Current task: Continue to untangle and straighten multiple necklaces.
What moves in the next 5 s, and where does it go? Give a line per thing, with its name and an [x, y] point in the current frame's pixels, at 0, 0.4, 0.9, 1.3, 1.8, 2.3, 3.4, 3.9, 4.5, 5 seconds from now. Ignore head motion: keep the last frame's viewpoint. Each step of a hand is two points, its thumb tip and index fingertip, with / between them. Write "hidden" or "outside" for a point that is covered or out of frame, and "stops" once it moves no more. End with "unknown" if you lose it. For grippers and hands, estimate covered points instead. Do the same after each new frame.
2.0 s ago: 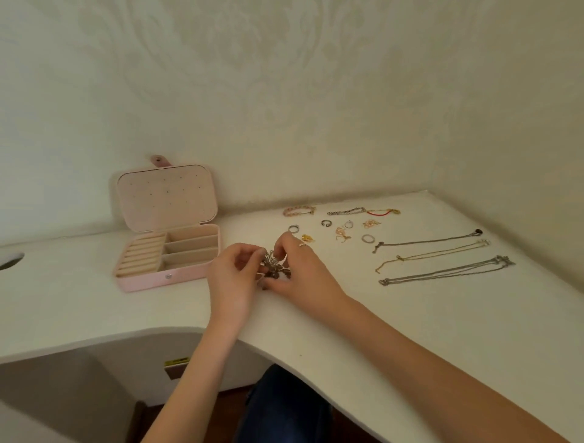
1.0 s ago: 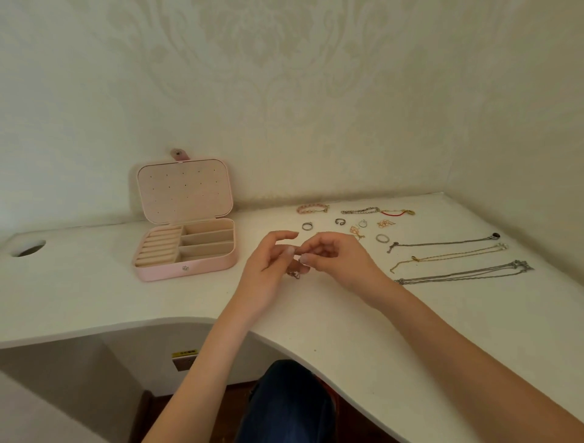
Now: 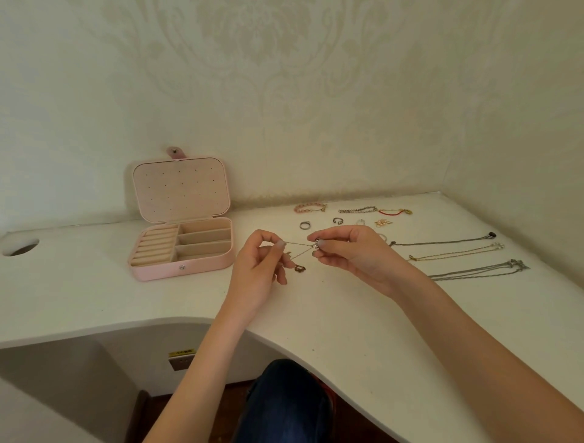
tangled bunch of necklaces: [288, 263] [279, 262] [272, 274] [273, 267] [270, 266] [277, 262] [280, 261] [284, 264] stops
silver necklace with chunky pendant: [306, 247] [308, 232] [325, 227] [326, 229] [344, 240] [334, 289] [338, 308] stops
left hand: [281, 242]/[281, 247] [267, 245]/[267, 243] [246, 227]/[260, 238] [237, 218]/[260, 231] [278, 252]/[292, 245] [288, 243]/[285, 241] [296, 242]/[306, 235] [304, 246]/[301, 244] [310, 245]/[307, 243] [307, 246]/[309, 245]
right hand: [316, 244]/[307, 239] [343, 213]/[334, 207] [388, 195]/[385, 184] [388, 197]/[375, 191] [409, 198]/[401, 191] [378, 304]/[371, 316] [312, 240]/[306, 246] [316, 235]/[314, 232] [305, 241]/[313, 242] [315, 242]/[319, 250]

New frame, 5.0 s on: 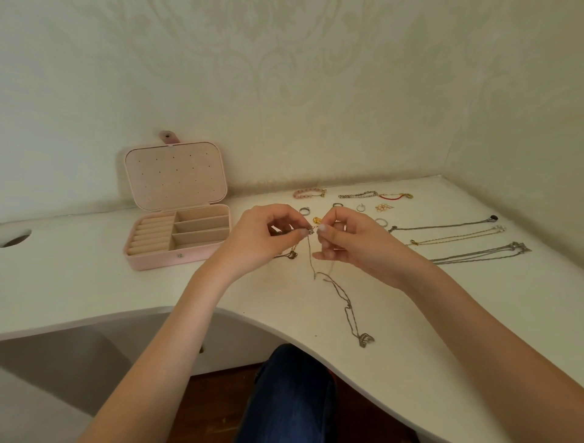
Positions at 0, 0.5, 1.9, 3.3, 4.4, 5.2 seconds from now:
tangled bunch of necklaces: [288, 251] [286, 255] [287, 257] [271, 262] [265, 255] [265, 255]
silver necklace with chunky pendant: [339, 290] [343, 296] [338, 291] [355, 285] [336, 237] [357, 228]
left hand: [307, 231]/[309, 230] [301, 232]/[305, 229] [295, 227]/[296, 232] [304, 223]/[302, 232] [280, 198]/[288, 198] [265, 199]/[273, 197]
right hand: [315, 228]/[320, 235] [319, 222]/[311, 229] [342, 205]/[348, 211] [329, 213]/[333, 223] [335, 258]/[334, 261] [438, 252]/[416, 243]

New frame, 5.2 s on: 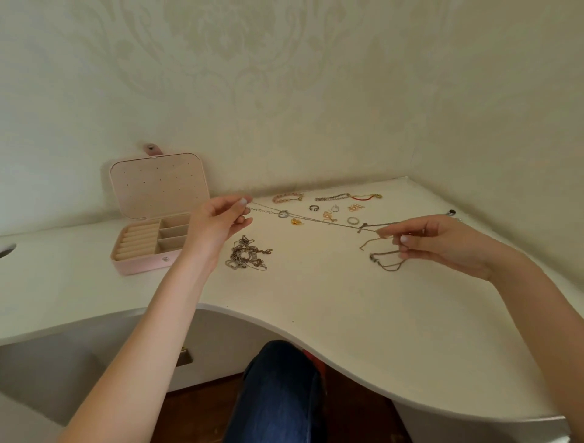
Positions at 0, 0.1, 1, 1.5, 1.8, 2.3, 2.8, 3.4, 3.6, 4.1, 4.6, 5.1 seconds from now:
silver necklace with chunky pendant: [324, 222] [331, 223] [447, 269] [430, 274] [433, 265] [433, 259] stops
dark silver double-strand necklace: [392, 263] [392, 263] [392, 263] [392, 263] [418, 248] [420, 239] [413, 240] stops
left hand: [244, 202]/[251, 200] [250, 206]/[258, 205] [379, 286]/[385, 287] [399, 253]/[396, 236] [402, 268]/[389, 235] [399, 251]/[389, 215] [250, 253]/[243, 237] [252, 271]/[242, 239] [254, 267]/[232, 237] [238, 263]/[245, 239] [237, 266]/[230, 247] [237, 266]/[228, 246]
right hand: [398, 242]/[380, 235] [409, 241]/[397, 226] [505, 243]/[494, 244] [464, 239]/[468, 211] [443, 239]/[444, 215] [447, 226]/[447, 205] [302, 247]/[290, 234] [258, 227]/[250, 216] [243, 236]/[240, 236] [257, 244]/[252, 239] [254, 256]/[256, 256] [283, 271]/[284, 269]

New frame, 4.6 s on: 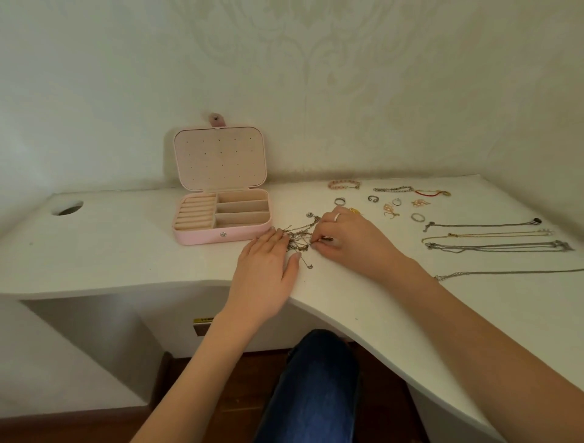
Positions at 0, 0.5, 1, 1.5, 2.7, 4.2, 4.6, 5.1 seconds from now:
tangled bunch of necklaces: [297, 240] [297, 242] [299, 241] hidden [305, 238] [304, 250] [292, 245] [279, 240]
thin silver chain necklace: hidden [329, 253] [337, 255] [343, 210] [347, 210] [371, 180] [403, 189] [380, 224]
left hand: [297, 252]/[287, 230] [296, 251]/[285, 228] [330, 261]/[338, 244] [337, 211]/[334, 222] [279, 177]/[298, 189] [316, 202]/[324, 221] [321, 216]/[315, 227] [416, 208]/[416, 194]
right hand: [312, 242]/[313, 243] [344, 263]/[345, 261] [338, 254]/[339, 254] [348, 203]/[352, 192] [386, 194]/[381, 200] [425, 147]/[415, 141] [442, 132]/[431, 127] [383, 146]/[384, 147]

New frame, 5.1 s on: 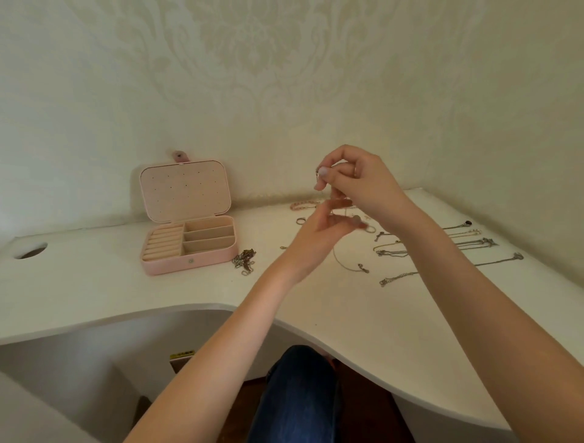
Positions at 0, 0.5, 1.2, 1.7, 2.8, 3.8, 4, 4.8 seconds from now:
tangled bunch of necklaces: [244, 261] [244, 261] [244, 261] [244, 261] [244, 261] [250, 259] [251, 259] [261, 255]
thin silver chain necklace: [336, 237] [394, 217] [462, 281] [461, 281] [472, 283] stops
fine chain necklace with small pendant: hidden hidden hidden hidden hidden [262, 255] [264, 255] [264, 226]
left hand: [355, 220]/[356, 208] [343, 236]/[352, 256] [412, 281]/[414, 277] [402, 284]/[410, 281] [312, 263]/[313, 228] [261, 257]/[264, 247] [257, 256]/[256, 259] [272, 241]/[271, 233]
right hand: [321, 171]/[321, 172] [460, 184]/[460, 184] [549, 264]/[553, 271] [554, 260]/[549, 266] [417, 253]/[400, 244] [265, 245]/[262, 243] [273, 246]/[267, 247] [269, 215]/[263, 217]

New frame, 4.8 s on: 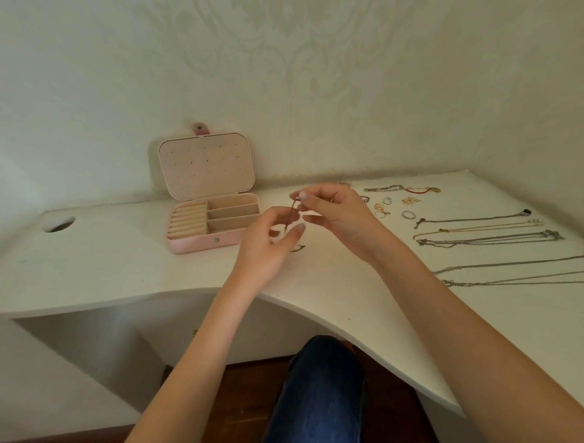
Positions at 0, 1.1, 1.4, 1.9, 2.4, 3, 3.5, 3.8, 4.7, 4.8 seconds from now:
tangled bunch of necklaces: [288, 239] [283, 249] [283, 249] [286, 250] [290, 249] [284, 251] [281, 251] [286, 252] [285, 251] [277, 255]
fine chain necklace with small pendant: [293, 208] [294, 217] [295, 223] [305, 211] [309, 217] [296, 222] [300, 223] [305, 218] [309, 212] [314, 206]
left hand: [301, 224]/[300, 215] [284, 210]/[294, 213] [285, 209]/[292, 212] [293, 212]/[299, 218] [301, 214]/[307, 215] [291, 207]/[296, 212] [288, 207]/[293, 209] [296, 218]/[298, 219] [288, 215]/[289, 223] [273, 216]/[275, 220]
right hand: [299, 195]/[292, 198] [315, 218]/[308, 204] [294, 232]/[291, 231] [318, 206]/[310, 199] [305, 208]/[300, 205] [294, 220]/[292, 227] [304, 214]/[304, 224] [307, 207]/[309, 219] [323, 186]/[323, 203] [349, 172]/[347, 185]

